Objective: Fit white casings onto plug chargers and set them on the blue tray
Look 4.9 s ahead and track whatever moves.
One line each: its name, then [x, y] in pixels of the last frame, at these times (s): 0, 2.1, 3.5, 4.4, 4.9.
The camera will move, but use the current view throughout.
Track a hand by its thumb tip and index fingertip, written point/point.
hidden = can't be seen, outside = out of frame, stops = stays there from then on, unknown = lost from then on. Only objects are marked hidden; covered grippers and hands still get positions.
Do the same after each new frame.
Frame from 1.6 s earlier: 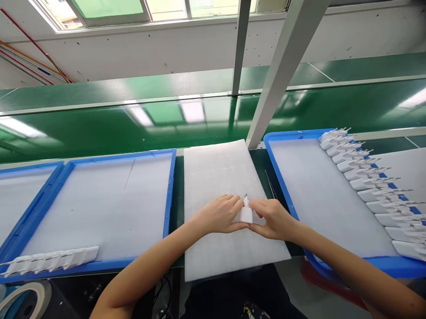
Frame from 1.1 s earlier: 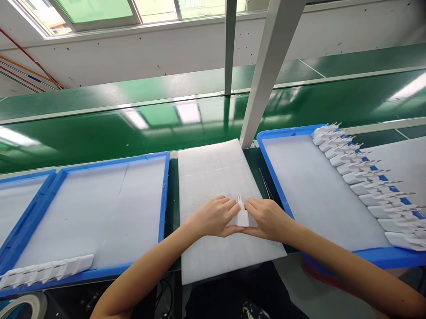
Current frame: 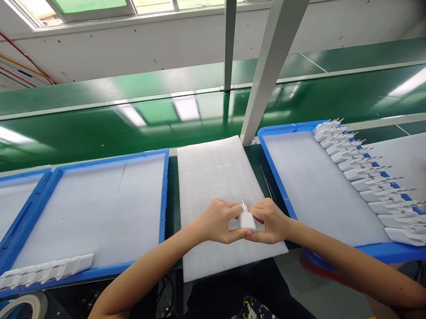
white plug charger: [247, 219] [72, 285] hidden hidden hidden
left hand: [255, 237]/[237, 225] [219, 190]/[219, 183] [216, 182]/[217, 175] stops
right hand: [244, 234]/[261, 227] [210, 189]/[204, 189] [228, 183]/[222, 178] stops

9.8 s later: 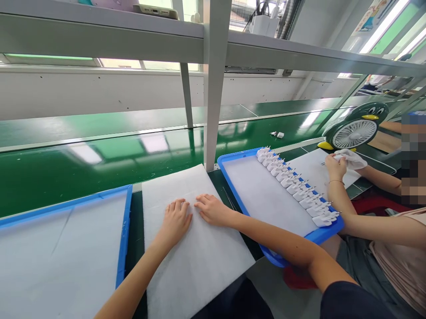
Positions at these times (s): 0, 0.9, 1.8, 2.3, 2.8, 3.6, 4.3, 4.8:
white plug charger with wired cap: [278, 135] [278, 135] [278, 135] [278, 135] [278, 135] [233, 142] [223, 151] [210, 279]
left hand: [189, 213]/[190, 206] [189, 213]/[189, 206] [190, 213]/[190, 206] [189, 214]/[190, 207] [189, 214]/[190, 207] [186, 219]/[189, 210] [186, 222]/[188, 210] [213, 312]/[204, 268]
right hand: [201, 212]/[195, 206] [201, 211]/[195, 207] [200, 211]/[194, 207] [201, 212]/[194, 207] [202, 210]/[196, 205] [234, 144]/[238, 141] [227, 154]/[231, 155] [220, 270]/[224, 255]

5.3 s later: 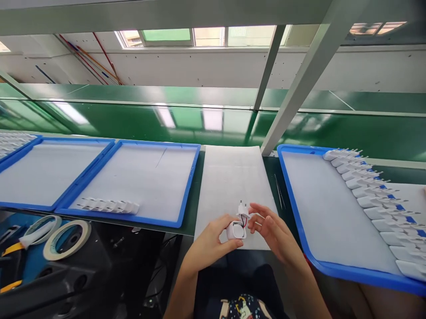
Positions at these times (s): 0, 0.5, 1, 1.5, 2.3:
white plug charger with wired cap: [238, 226] [239, 231] [235, 226] [236, 223] [234, 213]
left hand: [244, 241]/[245, 228] [244, 247]/[246, 234] [241, 243]/[240, 234] [243, 237]/[237, 233] [234, 234]/[241, 216]
right hand: [265, 218]/[252, 207] [253, 220]/[247, 212] [246, 231]/[243, 226] [243, 230]/[242, 227] [241, 214]/[240, 209]

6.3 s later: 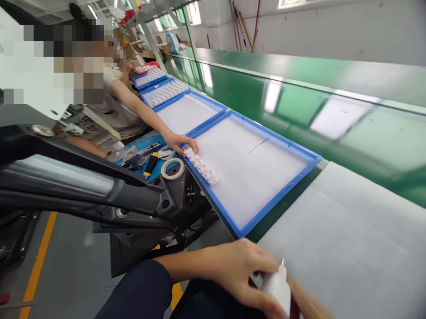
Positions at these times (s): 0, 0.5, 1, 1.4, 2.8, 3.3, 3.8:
white plug charger with wired cap: [278, 289] [278, 272] outside outside outside [212, 198] [257, 252]
left hand: outside/[263, 284] [286, 305]/[292, 261] outside outside outside [218, 205]/[210, 195] [260, 267]/[263, 239]

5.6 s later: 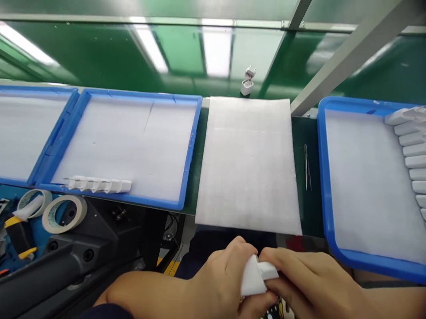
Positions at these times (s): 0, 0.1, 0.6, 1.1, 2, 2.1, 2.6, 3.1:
white plug charger with wired cap: [256, 275] [251, 248] [242, 227] [208, 208] [234, 234] [242, 247] [257, 278] [259, 294]
white plug charger with wired cap: [248, 82] [248, 82] [248, 82] [213, 76] [232, 142] stops
left hand: [275, 300]/[267, 261] [262, 258]/[258, 236] [247, 244]/[250, 223] [215, 215]/[209, 200] [239, 249]/[234, 221] [248, 265]/[242, 233] [264, 299]/[258, 257] [267, 318]/[267, 277]
right hand: [278, 270]/[262, 275] [264, 243]/[256, 251] [254, 229]/[251, 233] [208, 89]/[219, 78] [249, 227]/[235, 201] [264, 260]/[253, 242] [282, 275]/[271, 266] [286, 306]/[268, 288]

